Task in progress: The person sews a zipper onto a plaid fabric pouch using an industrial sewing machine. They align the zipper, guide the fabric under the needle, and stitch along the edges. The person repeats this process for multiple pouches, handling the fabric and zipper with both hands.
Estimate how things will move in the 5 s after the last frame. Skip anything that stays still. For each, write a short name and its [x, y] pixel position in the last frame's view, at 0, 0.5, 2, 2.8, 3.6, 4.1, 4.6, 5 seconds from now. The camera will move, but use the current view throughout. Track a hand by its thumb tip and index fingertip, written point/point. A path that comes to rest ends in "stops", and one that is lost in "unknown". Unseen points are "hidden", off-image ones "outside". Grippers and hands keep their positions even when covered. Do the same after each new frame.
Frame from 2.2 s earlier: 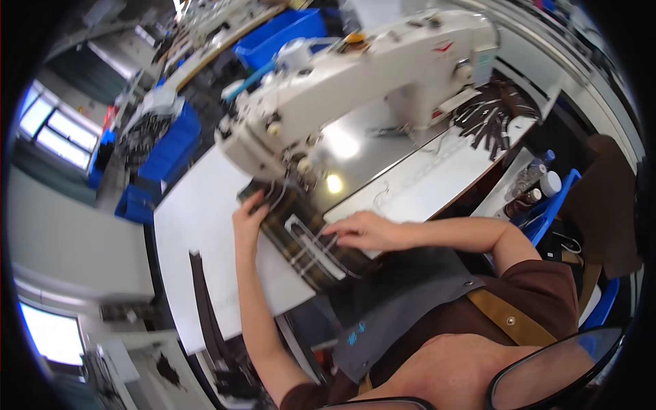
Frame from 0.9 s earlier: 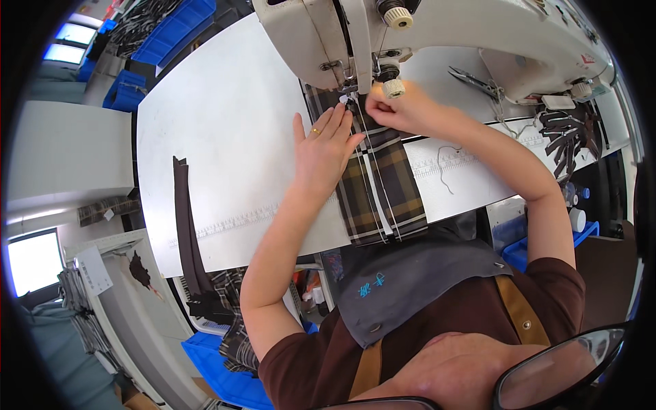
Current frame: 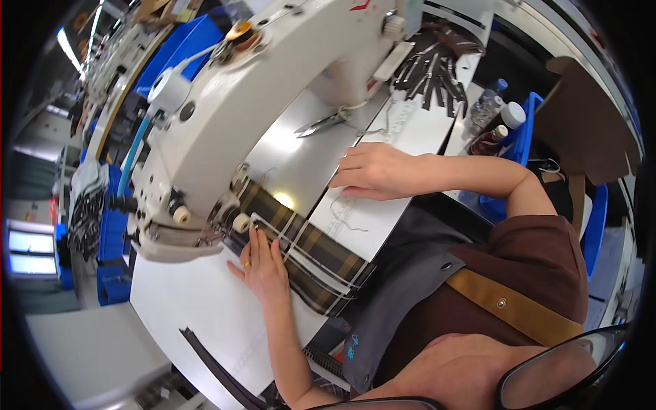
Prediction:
plaid fabric panel: [299, 254] [295, 256] [287, 263] [288, 270] [302, 267] [304, 268] [304, 268] [287, 254]
brown metal-toothed zipper: hidden [424, 71] [349, 286] [318, 273] [314, 249] [314, 250] [318, 249] [314, 238]
left hand: [274, 242]/[258, 231] [268, 243]/[256, 234] [364, 305]/[370, 290] [331, 291]/[343, 288] [267, 238]/[262, 229] [267, 239]/[264, 228] [268, 238]/[265, 225] [233, 283]/[227, 277]
right hand: [347, 175]/[339, 166] [434, 59]/[425, 53] [366, 282]/[339, 297] [303, 235]/[279, 243] [283, 223]/[272, 225] [283, 223]/[273, 222] [287, 220]/[273, 219] [286, 217]/[272, 214]

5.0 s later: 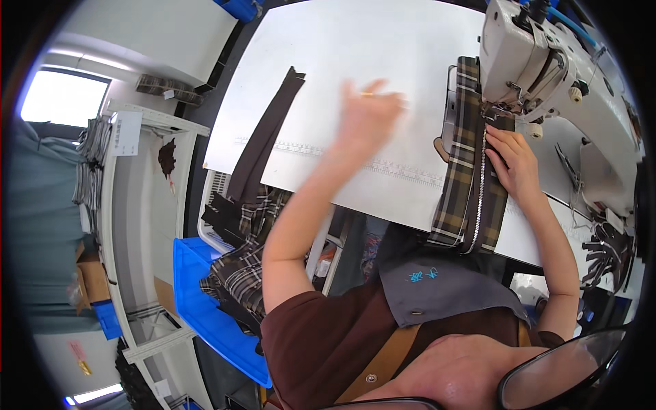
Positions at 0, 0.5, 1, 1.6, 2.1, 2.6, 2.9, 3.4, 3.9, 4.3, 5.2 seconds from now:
plaid fabric panel: [464, 164] [464, 166] [464, 168] [462, 170] [460, 181] [488, 206] [488, 206] [487, 206] [489, 205] [489, 190] [486, 193]
brown metal-toothed zipper: [481, 184] [481, 185] [480, 186] [477, 187] [474, 188] [472, 192] stops
dark brown fabric strip: [263, 138] [256, 151] [283, 120] [281, 118] [387, 189] [444, 191] [441, 188] stops
left hand: [397, 112]/[397, 103] [302, 98]/[289, 89] [297, 82]/[290, 80] [267, 61]/[269, 56] [369, 151]/[386, 134] [458, 137]/[480, 126] [455, 140]/[474, 127] [453, 142]/[475, 128] [461, 150]/[476, 129] [467, 155]/[479, 133] [466, 153]/[477, 131]
right hand: [490, 151]/[491, 136] [490, 148]/[490, 135] [491, 149]/[490, 135] [488, 148]/[488, 135] [484, 149]/[485, 135] [480, 152]/[484, 138] [482, 153]/[485, 139] [481, 153]/[484, 139] [480, 153]/[484, 139] [477, 294]/[476, 280] [484, 290]/[482, 284]

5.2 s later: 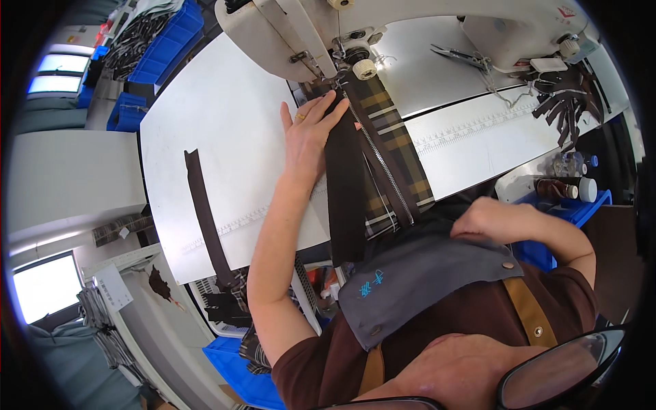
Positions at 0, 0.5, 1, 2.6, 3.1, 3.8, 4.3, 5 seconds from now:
plaid fabric panel: [392, 152] [400, 161] [401, 162] [397, 152] [401, 153] [397, 149] stops
right hand: [463, 233]/[458, 228] [361, 122]/[351, 93] [362, 123]/[351, 92] [560, 39]/[560, 21] [370, 97]/[341, 85] [378, 67]/[381, 65] [377, 71]/[384, 67] [392, 68]/[397, 66]

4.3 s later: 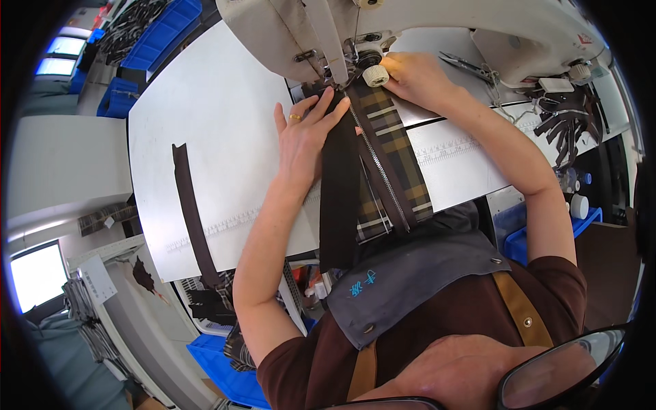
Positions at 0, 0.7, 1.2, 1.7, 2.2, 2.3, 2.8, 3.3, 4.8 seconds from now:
plaid fabric panel: [395, 156] [396, 154] [398, 159] [395, 159] [388, 137] [392, 147] [389, 145] [394, 145] [394, 152]
dark brown fabric strip: [339, 184] [342, 182] [342, 183] [335, 180] [349, 170] [350, 174] [345, 167] [347, 166] [354, 176]
left hand: [355, 133]/[347, 101] [357, 134]/[349, 104] [353, 133]/[349, 104] [348, 126]/[345, 97] [352, 237]/[371, 215] [369, 235]/[373, 213] [373, 226]/[367, 210] [372, 222]/[371, 211] [372, 226]/[376, 212]
right hand: [380, 74]/[387, 71] [395, 73]/[401, 71] [373, 106]/[355, 95] [375, 98]/[350, 82] [421, 176]/[410, 169] [407, 124]/[396, 114] [420, 71]/[417, 62] [419, 55]/[417, 51] [413, 228]/[393, 219]

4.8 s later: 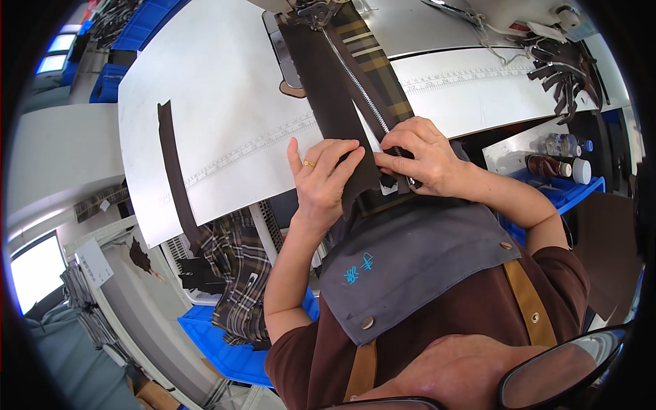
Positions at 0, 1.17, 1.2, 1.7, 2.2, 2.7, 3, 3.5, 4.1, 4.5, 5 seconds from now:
plaid fabric panel: [377, 87] [381, 92] [381, 92] [380, 91] [376, 82] [382, 93] [384, 99] [375, 83] [376, 81] [373, 77] [369, 68]
brown metal-toothed zipper: [369, 106] [368, 106] [366, 106] [362, 107] [357, 100] [359, 108] [359, 112] [352, 97] [355, 96] [352, 90] [350, 83]
dark brown fabric strip: [335, 113] [334, 114] [334, 114] [333, 109] [334, 108] [341, 124] [342, 127] [338, 114] [336, 109] [336, 108] [334, 100]
left hand: [357, 167]/[360, 149] [359, 176]/[357, 149] [360, 177]/[356, 149] [361, 175]/[359, 148] [345, 177]/[359, 150] [382, 63]/[376, 30] [390, 76]/[382, 30] [343, 92]/[329, 54] [332, 82]/[319, 57] [328, 78]/[323, 57] [329, 77]/[322, 52]
right hand: [403, 171]/[379, 157] [409, 172]/[393, 165] [407, 173]/[391, 166] [396, 179]/[385, 172] [396, 177]/[382, 157] [389, 181]/[374, 156] [389, 178]/[374, 155] [389, 178]/[374, 156] [398, 171]/[377, 158] [395, 167]/[373, 150] [381, 156]/[367, 129]

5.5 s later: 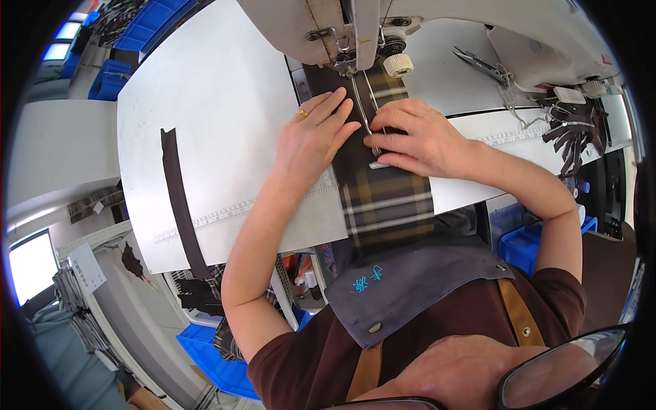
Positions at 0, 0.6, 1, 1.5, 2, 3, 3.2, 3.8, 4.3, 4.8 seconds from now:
plaid fabric panel: [383, 174] [373, 147] [372, 143] [370, 138] [370, 139] [360, 130] [357, 117] [359, 119] [365, 130] [370, 138]
brown metal-toothed zipper: [367, 115] [357, 86] [357, 83] [356, 81] [350, 82] stops
dark brown fabric strip: [348, 138] [326, 79] [327, 75] [324, 72] [321, 73] [321, 86] [319, 80] [317, 74] [324, 73] [324, 76]
left hand: [353, 125]/[349, 102] [341, 110]/[351, 91] [337, 105]/[351, 88] [338, 96]/[346, 84] [339, 100]/[345, 84] [337, 84]/[334, 78] [334, 85]/[336, 79] [332, 83]/[332, 80] [337, 96]/[341, 85] [337, 102]/[344, 90]
right hand: [385, 158]/[374, 141] [379, 111]/[364, 100] [383, 107]/[363, 94] [375, 63]/[368, 73] [361, 98]/[358, 83] [376, 163]/[369, 144] [361, 155]/[352, 144] [378, 160]/[374, 152] [378, 142]/[378, 133] [377, 98]/[355, 91]

